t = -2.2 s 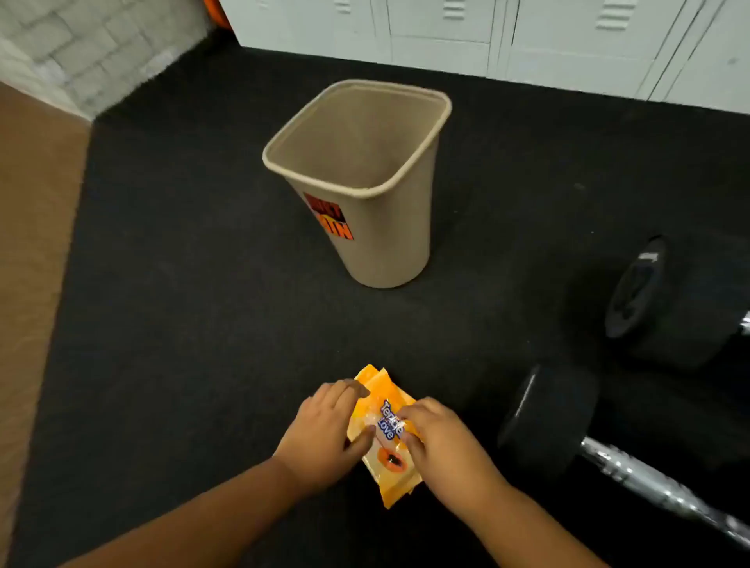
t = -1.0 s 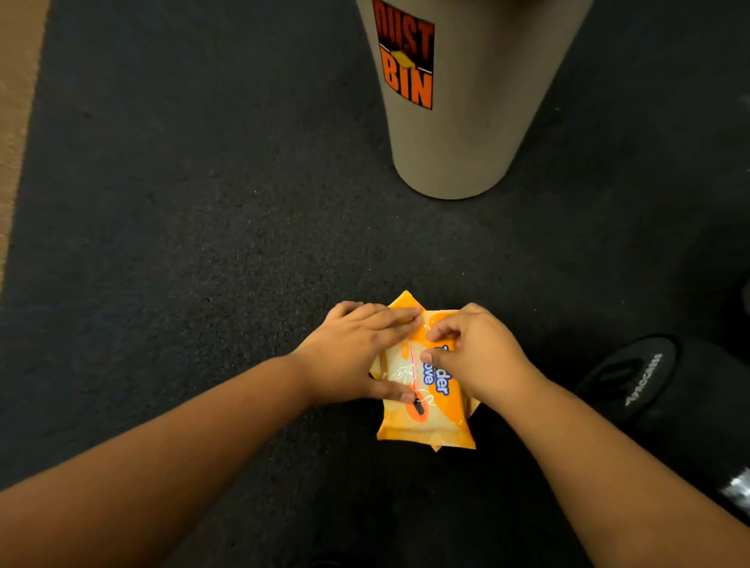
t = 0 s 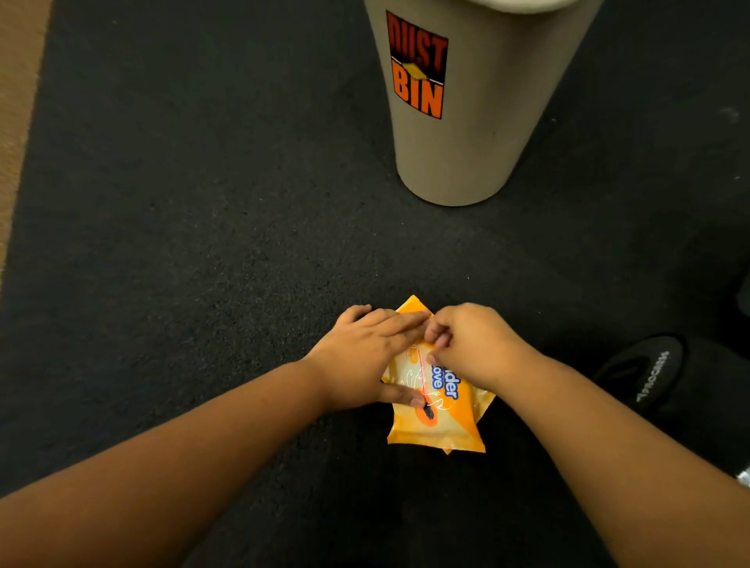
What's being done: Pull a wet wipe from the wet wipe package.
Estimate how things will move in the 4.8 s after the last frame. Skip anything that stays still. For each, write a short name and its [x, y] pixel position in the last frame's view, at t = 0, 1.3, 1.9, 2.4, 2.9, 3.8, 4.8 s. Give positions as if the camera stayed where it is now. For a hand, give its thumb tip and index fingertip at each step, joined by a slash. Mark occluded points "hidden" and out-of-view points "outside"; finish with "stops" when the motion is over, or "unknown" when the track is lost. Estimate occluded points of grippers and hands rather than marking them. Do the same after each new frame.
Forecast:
left hand: [426, 400]/[433, 314] [425, 400]/[428, 319] [422, 427]/[426, 322] [423, 428]/[429, 322] [425, 426]/[432, 324] [431, 419]/[437, 329] [433, 417]/[437, 328]
right hand: [429, 352]/[425, 340] [432, 361]/[423, 354] [428, 375]/[431, 359] [428, 366]/[431, 364] [425, 376]/[433, 372] [425, 364]/[444, 371] [435, 370]/[441, 376]

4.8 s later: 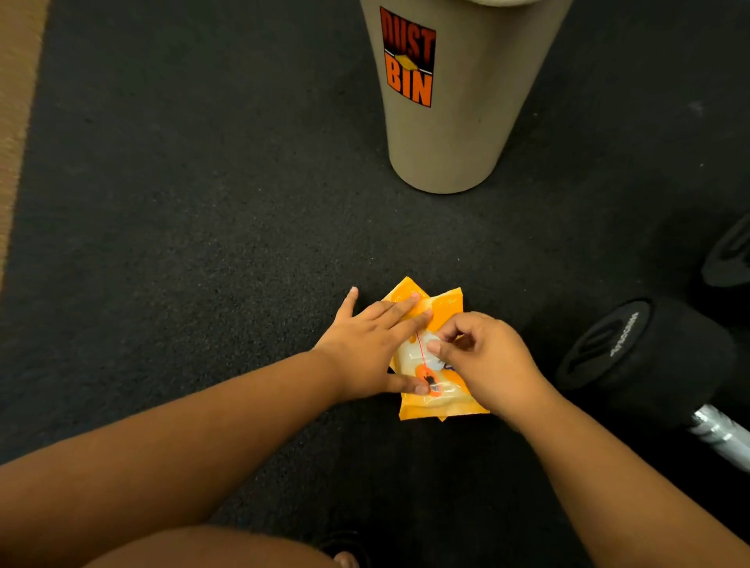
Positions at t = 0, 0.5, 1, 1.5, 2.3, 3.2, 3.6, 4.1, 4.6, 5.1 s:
orange wet wipe package: [436, 356] [437, 357] [438, 355] [435, 355] [431, 347] [438, 353] [437, 354] [437, 354] [432, 355] [456, 360]
white wet wipe: [436, 353] [440, 344] [441, 325] [445, 323] [422, 314] [450, 321] [509, 287] [535, 270] [540, 274] outside
left hand: [428, 386]/[429, 305] [431, 386]/[429, 306] [426, 313]/[435, 306] [425, 315]/[426, 314] [388, 295]/[390, 295] [417, 341]/[423, 331] [417, 351]/[421, 341] [441, 358]/[432, 340] [429, 314]/[422, 306] [735, 216]/[685, 225]
right hand: [429, 340]/[434, 346] [445, 337]/[443, 343] [453, 311]/[444, 309] [462, 309]/[460, 309] [441, 338]/[439, 333] [481, 302]/[474, 292] [571, 214]/[567, 210] [584, 202]/[579, 199] [590, 207]/[583, 204] outside

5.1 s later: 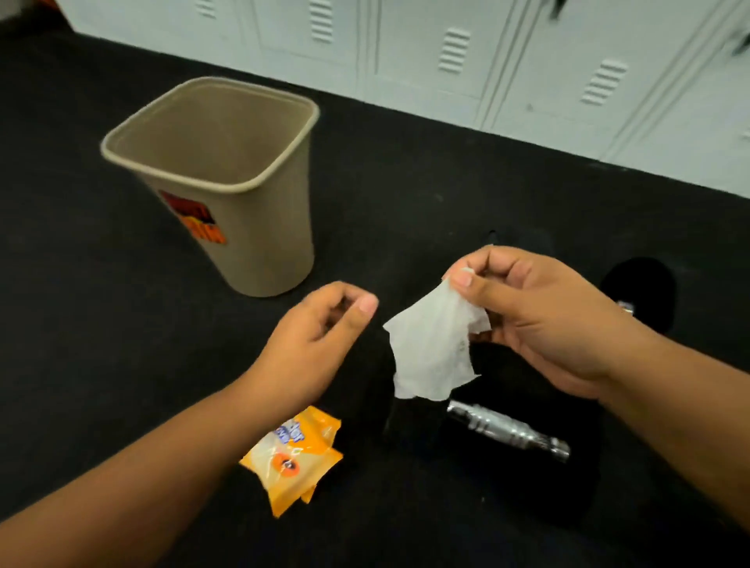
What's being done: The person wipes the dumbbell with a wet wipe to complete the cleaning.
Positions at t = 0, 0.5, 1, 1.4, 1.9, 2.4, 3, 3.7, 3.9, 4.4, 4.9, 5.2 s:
white wet wipe: [432, 341] [661, 311] [640, 327] [660, 340] [748, 380] [688, 336] [639, 364] [654, 309] [655, 308] [615, 384] [705, 364] [669, 339]
left hand: [378, 303]/[379, 305] [687, 249]/[675, 273] [641, 288]/[619, 268] [641, 297]/[639, 261] [701, 327]/[682, 347] [657, 283]/[632, 299] [692, 314]/[670, 298] [587, 266]/[598, 248] [590, 250]/[610, 231] [703, 340]/[719, 292] [671, 323]/[659, 327] [588, 263]/[608, 272]
right hand: [456, 276]/[442, 283] outside/[665, 294] [740, 325]/[708, 321] [727, 337]/[712, 340] outside outside [689, 327]/[665, 318] outside/[749, 296] outside [653, 395]/[615, 350] [728, 303]/[669, 291] [716, 340]/[674, 328]

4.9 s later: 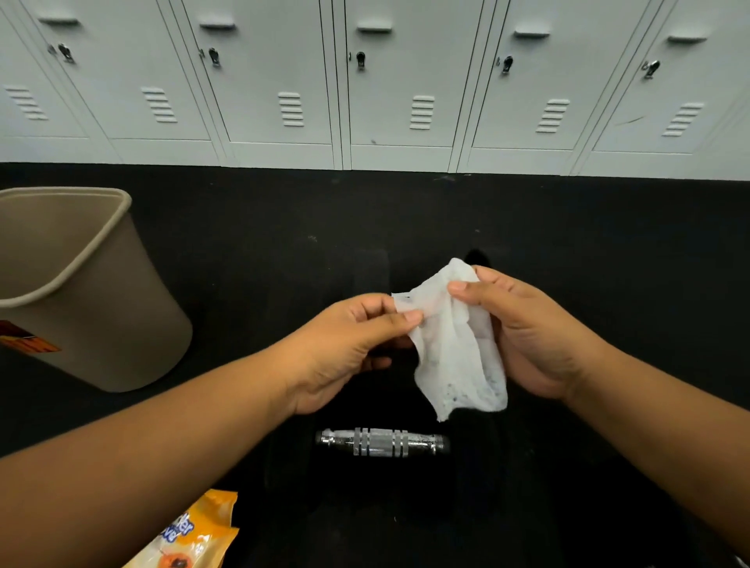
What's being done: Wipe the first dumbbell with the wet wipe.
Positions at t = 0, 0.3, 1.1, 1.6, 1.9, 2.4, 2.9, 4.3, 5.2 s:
white wet wipe: [455, 341] [430, 328] [388, 303] [389, 308] [403, 296] [407, 324] [394, 333] [403, 460] [419, 459]
left hand: [419, 316]/[418, 320] [360, 283]/[379, 286] [322, 249]/[333, 259] [344, 252]/[354, 263] [336, 254]/[342, 267] [336, 264]/[338, 243] [334, 270]/[348, 266] [414, 434]/[401, 415] [440, 437]/[418, 433]
right hand: [448, 289]/[426, 288] [447, 320]/[433, 317] [479, 299]/[460, 299] [469, 303]/[458, 303] [499, 275]/[477, 271] [482, 275]/[484, 279] [435, 347]/[438, 344] [453, 372]/[440, 366] [452, 370]/[438, 366]

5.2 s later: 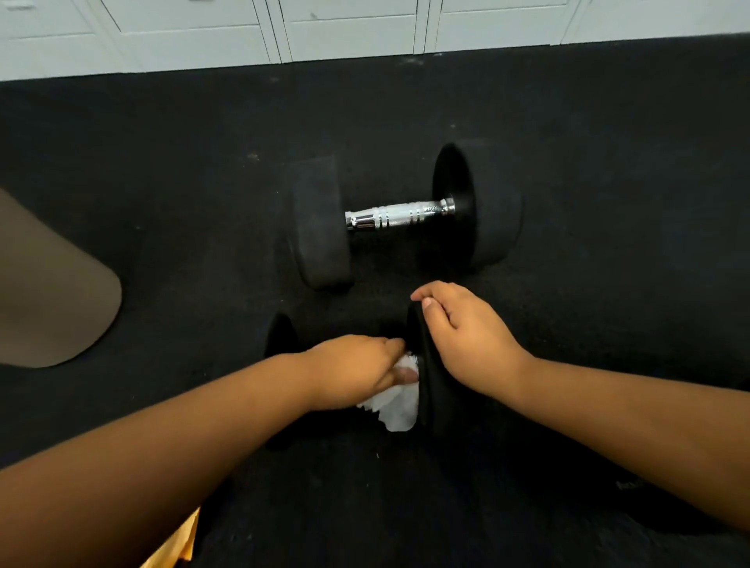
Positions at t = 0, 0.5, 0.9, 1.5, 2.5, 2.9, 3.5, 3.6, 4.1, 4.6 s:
white wet wipe: [396, 398] [393, 417] [402, 421] [393, 425] [379, 425] [386, 422] [387, 430] [383, 439] [391, 425] [374, 428]
left hand: [417, 372]/[393, 370] [423, 384]/[398, 390] [421, 397]/[402, 390] [421, 391]/[391, 403] [407, 409]/[402, 392] [424, 381]/[398, 402] [422, 402]/[402, 406] [418, 418]/[400, 404] [424, 399]/[400, 403] [397, 417]/[394, 401]
right hand: [427, 297]/[410, 294] [433, 331]/[415, 314] [435, 336]/[415, 318] [439, 354]/[418, 330] [439, 355]/[421, 330] [441, 352]/[422, 327] [442, 369]/[423, 340] [442, 371]/[422, 340] [440, 362]/[422, 335] [439, 360]/[420, 334]

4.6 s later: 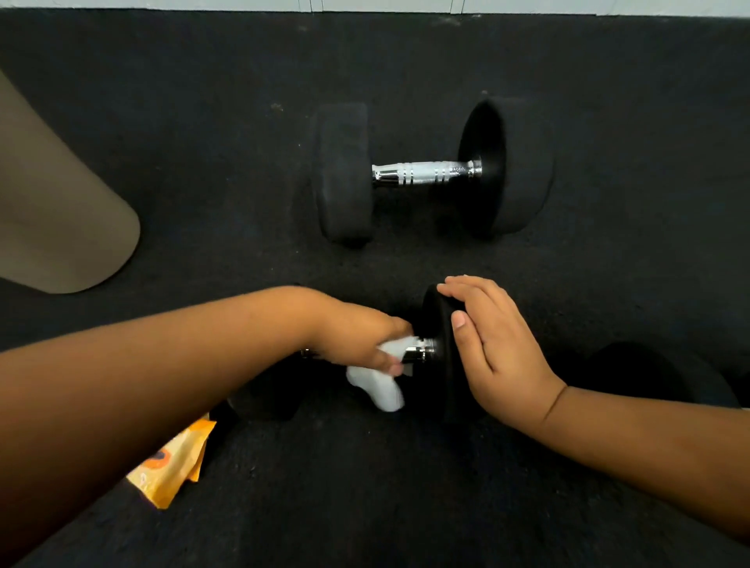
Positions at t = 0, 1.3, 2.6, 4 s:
white wet wipe: [382, 376] [330, 325] [336, 351] [325, 338]
left hand: [406, 367]/[403, 353] [303, 367]/[309, 236] [301, 368]/[310, 236] [300, 360]/[312, 232]
right hand: [456, 311]/[437, 287] [313, 272]/[308, 283] [295, 341]/[323, 333] [299, 322]/[316, 327]

